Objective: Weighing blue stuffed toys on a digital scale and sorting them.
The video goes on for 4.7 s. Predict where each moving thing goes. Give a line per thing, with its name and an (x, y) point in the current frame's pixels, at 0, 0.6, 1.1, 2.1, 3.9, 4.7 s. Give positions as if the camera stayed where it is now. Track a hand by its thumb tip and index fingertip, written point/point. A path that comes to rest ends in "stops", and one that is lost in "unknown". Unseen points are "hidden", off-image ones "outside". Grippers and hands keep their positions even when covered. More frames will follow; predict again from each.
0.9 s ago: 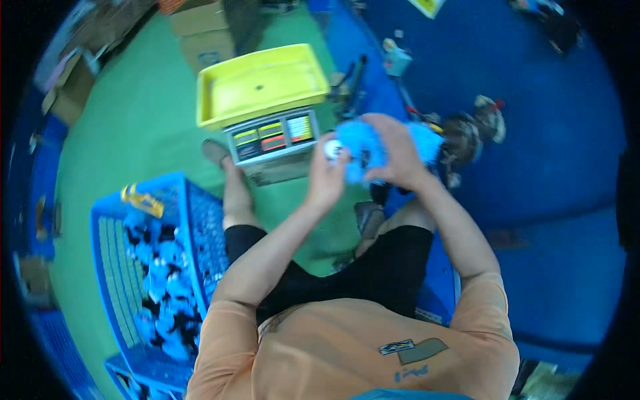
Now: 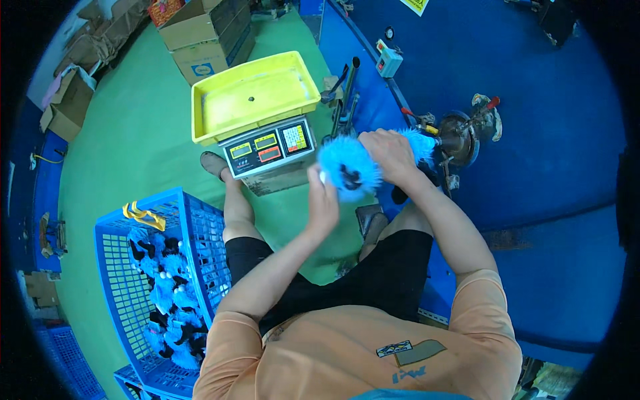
blue furry stuffed toy: (366, 160) (365, 153) (366, 151) (383, 152) (363, 156) (345, 158)
left hand: (333, 156)/(330, 148) (330, 162)/(320, 142) (348, 152)/(341, 132) (355, 163)/(341, 137) (341, 161)/(335, 144) (315, 176)/(302, 163)
right hand: (363, 152)/(366, 145) (364, 152)/(366, 145) (378, 146)/(384, 142) (394, 121)/(400, 130) (383, 127)/(392, 134) (352, 131)/(362, 138)

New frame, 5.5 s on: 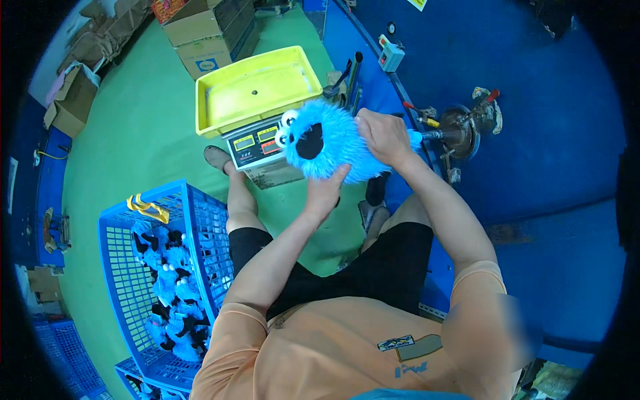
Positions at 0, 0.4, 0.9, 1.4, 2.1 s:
blue furry stuffed toy: (345, 143) (358, 134) (332, 145) (323, 140) (238, 77)
left hand: (344, 164)/(337, 154) (356, 161)/(349, 147) (337, 169)/(330, 161) (323, 158)/(319, 154) (223, 91)/(235, 97)
right hand: (364, 122)/(368, 126) (376, 119)/(382, 121) (361, 128)/(374, 131) (353, 126)/(364, 129) (358, 115)/(367, 121)

